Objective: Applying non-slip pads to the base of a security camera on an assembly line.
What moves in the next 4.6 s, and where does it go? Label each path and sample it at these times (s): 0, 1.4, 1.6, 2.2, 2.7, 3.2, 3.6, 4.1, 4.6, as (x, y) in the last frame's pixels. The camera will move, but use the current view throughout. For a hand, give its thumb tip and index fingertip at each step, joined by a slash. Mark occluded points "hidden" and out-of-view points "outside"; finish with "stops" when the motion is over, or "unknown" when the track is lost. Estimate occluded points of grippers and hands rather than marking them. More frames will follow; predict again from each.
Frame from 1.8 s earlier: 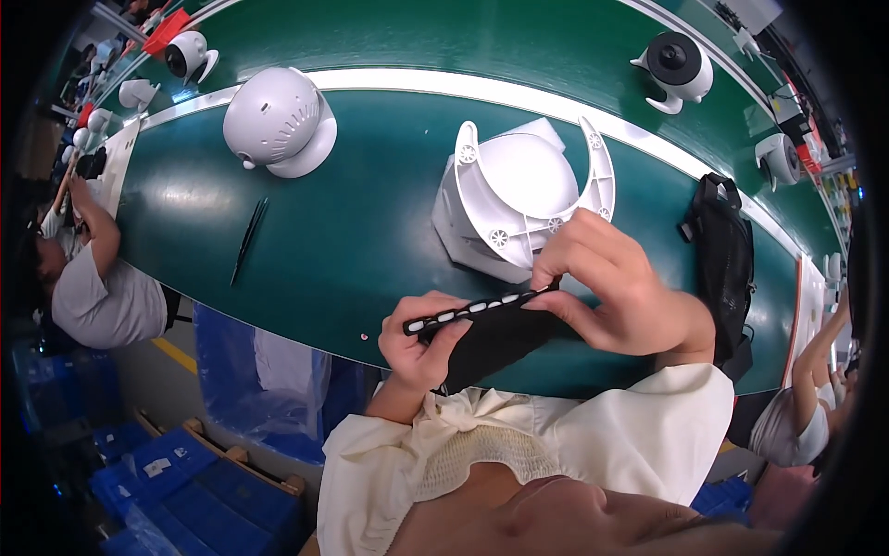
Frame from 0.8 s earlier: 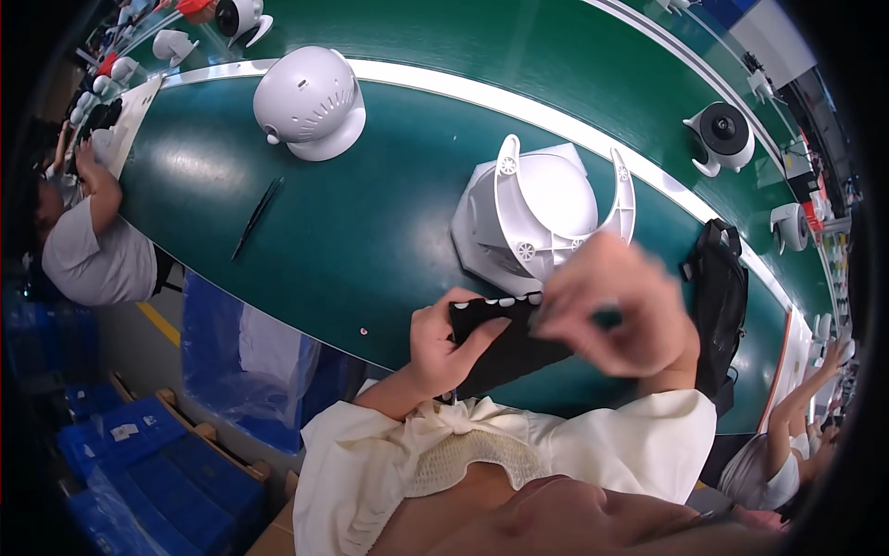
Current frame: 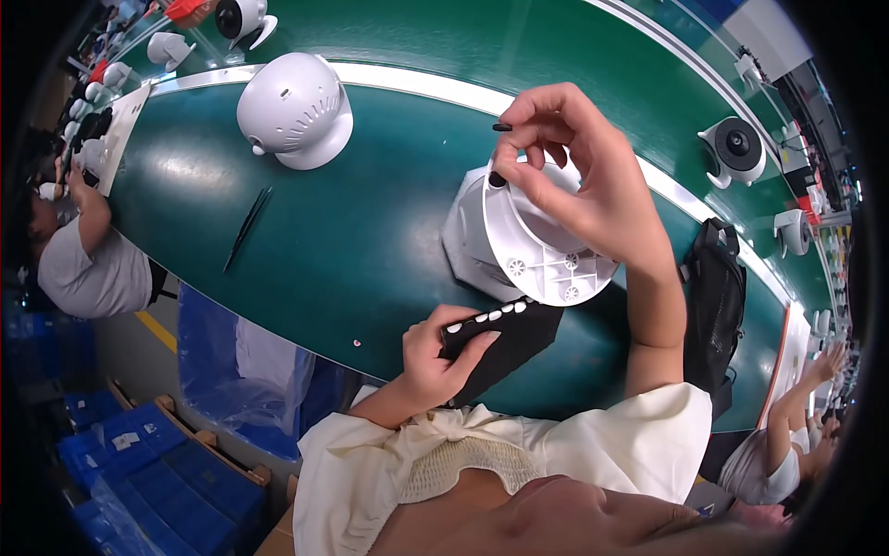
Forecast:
black sheet of adhesive pads: (507, 341) (483, 325) (479, 321) (459, 323) (461, 316) (478, 288) (483, 295) stops
white security camera with crescent base: (535, 229) (504, 194) stops
round black non-slip pad: (497, 178) (461, 155) stops
round black non-slip pad: (501, 126) (583, 174) (580, 168) (571, 147) stops
round black non-slip pad: hidden hidden hidden hidden hidden hidden (499, 222) (476, 227) (475, 225)
round black non-slip pad: hidden hidden hidden hidden hidden hidden (505, 175) (479, 199) (526, 206)
left hand: (492, 333)/(477, 318) (464, 312)/(449, 300) (463, 312)/(446, 298) (466, 316)/(458, 302) (462, 307)/(452, 304) (468, 321)/(448, 322) (476, 296)/(453, 297) stops
right hand: (516, 171)/(512, 125) (603, 185)/(597, 172) (602, 198)/(589, 173) (495, 310)/(479, 285) (480, 309)/(481, 289) (483, 332)/(465, 323) (517, 216)/(515, 171) (493, 227)/(490, 197) (540, 208)/(541, 203)

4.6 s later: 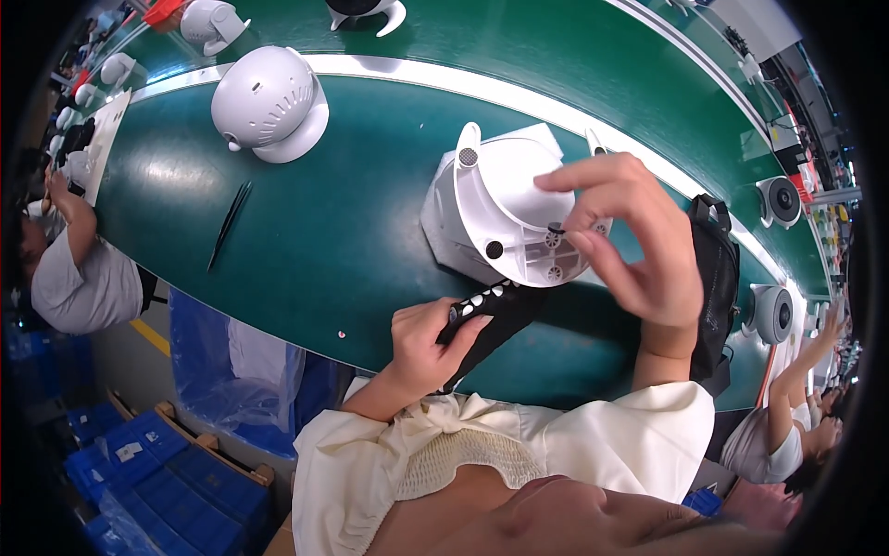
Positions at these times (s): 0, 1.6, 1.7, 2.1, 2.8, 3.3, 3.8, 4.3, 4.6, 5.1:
black sheet of adhesive pads: (497, 317) hidden (492, 317) (501, 315) (497, 311) (490, 312) (484, 317) (475, 339) (471, 346) (480, 347)
round black non-slip pad: (557, 231) (552, 240) (550, 235) (546, 231) (539, 224) stops
right hand: (572, 231)/(575, 226) (568, 232)/(582, 224) (558, 232)/(579, 220) (587, 266)/(567, 238) (590, 311)/(552, 228) (514, 264)/(496, 232) (571, 299)/(572, 209) (500, 344)/(500, 292) (498, 335)/(491, 307) (516, 343)/(493, 309)

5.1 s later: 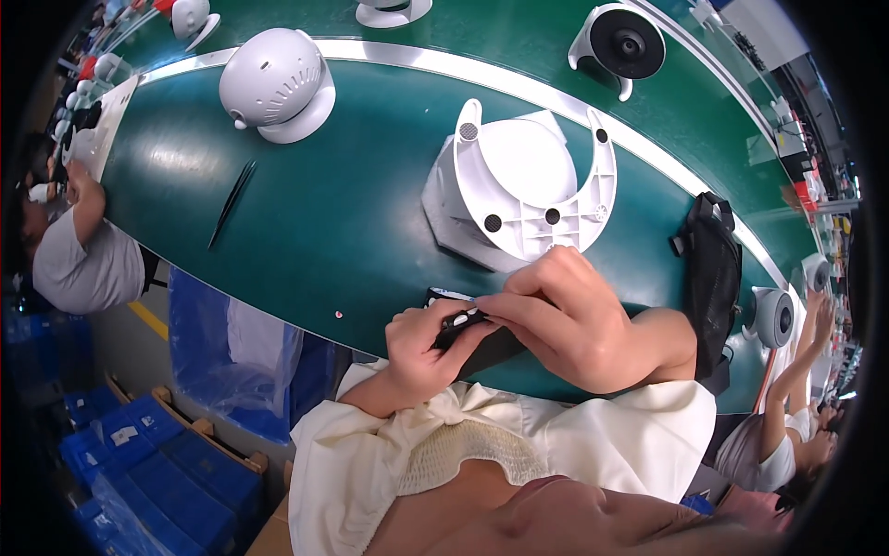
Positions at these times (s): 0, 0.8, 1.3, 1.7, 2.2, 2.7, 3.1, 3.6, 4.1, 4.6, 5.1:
black sheet of adhesive pads: (483, 336) (494, 332) (503, 318) (527, 322) (533, 320) (538, 324) (521, 354) (514, 314) (531, 316) stops
white security camera with crescent base: (525, 181) (525, 181) (525, 181) (520, 176) (533, 177) (550, 172) (554, 180) (558, 175) (541, 173) stops
round black non-slip pad: hidden hidden (566, 244) (550, 252) (548, 250) (538, 257) (530, 262) stops
round black non-slip pad: hidden hidden (570, 214) (563, 217) (551, 228) (551, 250) (536, 293) (554, 271) (571, 249) (586, 228) (588, 225)
left hand: (485, 321)/(470, 308) (486, 320)/(476, 302) (485, 309)/(471, 298) (531, 355)/(531, 328) (527, 352)/(528, 323) (518, 351)/(524, 322) (533, 363)/(539, 336) (517, 339)/(522, 313) (510, 344)/(514, 319) stops
right hand: (521, 333)/(499, 297) (525, 322)/(511, 298) (580, 260)/(587, 219) (568, 250)/(577, 208) (565, 248)/(567, 217) (587, 281)/(572, 247) (568, 306)/(558, 282) (560, 285)/(570, 308) (584, 265)/(595, 253) (604, 229)/(608, 225) (601, 230)/(605, 223)

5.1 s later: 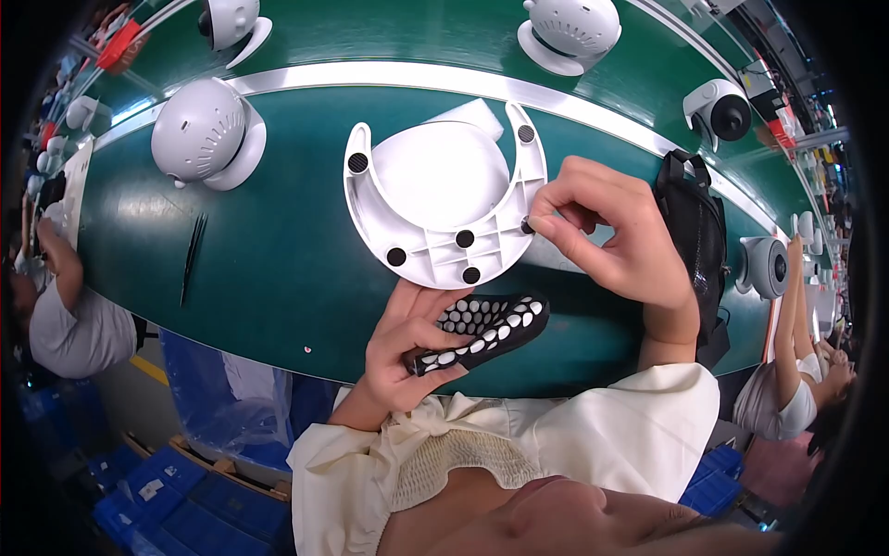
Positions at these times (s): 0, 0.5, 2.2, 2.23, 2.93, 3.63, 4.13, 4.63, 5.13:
black sheet of adhesive pads: (486, 331) (487, 329) (483, 331) (479, 331) (482, 336) (465, 338) (458, 342) (459, 348) (423, 355)
white security camera with crescent base: (443, 193) (446, 192) outside outside outside stops
white security camera with crescent base: (571, 29) (571, 29) (571, 29) (571, 29) (702, 84) (628, 29) (466, 192) (458, 210) (461, 191)
left hand: (468, 367)/(466, 345) (467, 363)/(465, 341) (462, 365)/(451, 345) (462, 364)/(451, 344) (470, 368)/(465, 353) (442, 342)/(434, 329) (440, 350)/(428, 335) (428, 360)/(413, 342) (389, 362)/(370, 330)
right hand: (543, 228)/(547, 219) (560, 229)/(588, 230) (483, 56)/(505, 47) (487, 55)/(507, 47) (653, 79)/(656, 80) (738, 74)/(679, 27) (524, 114)/(528, 137) (522, 200)/(547, 237) (483, 395)/(462, 297)

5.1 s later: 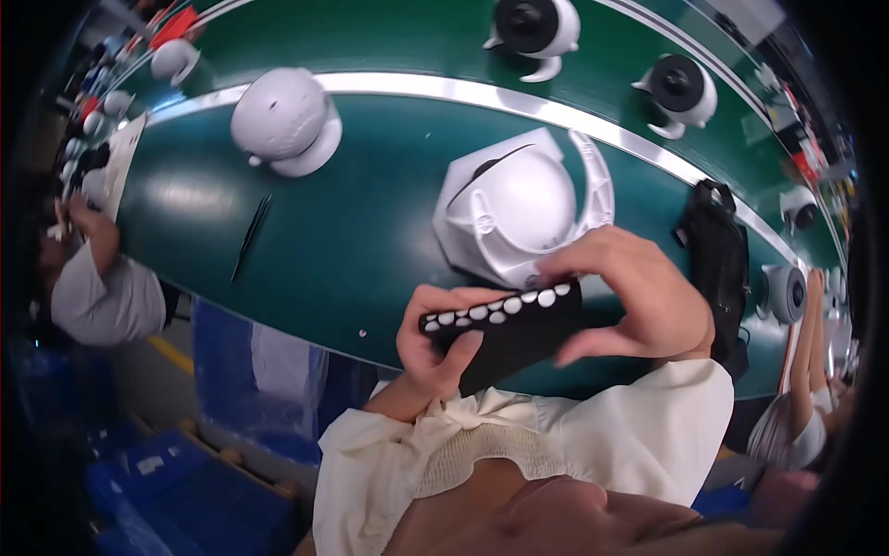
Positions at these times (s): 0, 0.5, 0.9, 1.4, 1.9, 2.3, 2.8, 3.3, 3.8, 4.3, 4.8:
black sheet of adhesive pads: (507, 331) (492, 337) (494, 324) (481, 319) (482, 318) (497, 311) (485, 308) (475, 306) (465, 302) (467, 303) (460, 296)
white security camera with crescent base: (531, 208) (531, 208) (531, 208) (531, 208) (531, 208) (503, 219) (498, 209) (493, 198) (483, 204) (483, 203) (472, 195)
round black non-slip pad: hidden hidden hidden hidden hidden (473, 224) (467, 222) (430, 205) (394, 189) stops
round black non-slip pad: hidden hidden hidden hidden hidden (456, 169) (460, 185) (432, 220) (537, 129) (527, 142) (516, 136)
left hand: (477, 336)/(462, 307) (482, 327)/(457, 305) (483, 314)/(461, 299) (476, 306)/(455, 292) (474, 302)/(457, 284) (489, 316)/(470, 296) unknown
right hand: (563, 358)/(557, 271) (524, 320)/(534, 302) (536, 307)/(523, 280) (548, 305)/(523, 270) (527, 261)/(518, 249) (485, 215)/(467, 160) (480, 224)/(462, 182) (464, 235)/(440, 211) (552, 125)/(548, 128) (539, 145)/(535, 143) (532, 154)/(534, 144)

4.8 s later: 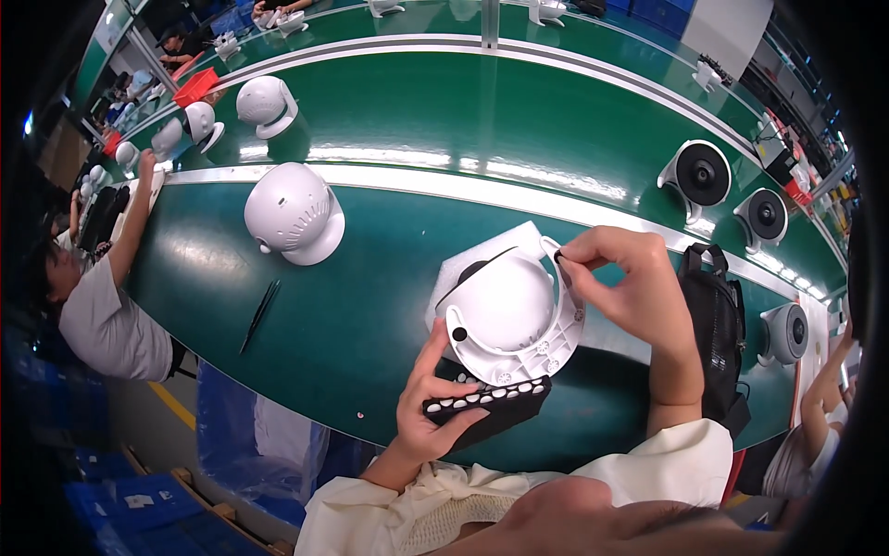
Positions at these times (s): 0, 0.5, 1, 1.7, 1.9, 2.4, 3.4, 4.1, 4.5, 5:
black sheet of adhesive pads: (493, 407) (473, 389) (448, 381) (454, 386) (459, 387) (471, 387) (482, 389) (482, 381) stops
white security camera with crescent base: (507, 307) (475, 287) (475, 287) (475, 287) (475, 287) (475, 287) (461, 280) stops
round black non-slip pad: (558, 256) (515, 234) stops
round black non-slip pad: hidden hidden hidden hidden hidden hidden (454, 315) (509, 312) (505, 312) (501, 306)
left hand: (485, 407)/(468, 391) (463, 385)/(444, 370) (435, 368)/(417, 367) (454, 372)/(436, 368) (461, 379)/(444, 373) (458, 372)/(447, 371) (483, 404)/(466, 394) (476, 397)/(458, 386) (478, 401)/(460, 388) (466, 388)/(450, 376)
right hand: (573, 272)/(574, 261) (558, 280)/(547, 240) (477, 367)/(482, 340) (493, 363)/(473, 344) (507, 362)/(480, 348) (508, 372)/(499, 360) (490, 339)/(467, 312) (526, 306)/(525, 304) (523, 304)/(518, 304) (528, 329)/(521, 306)

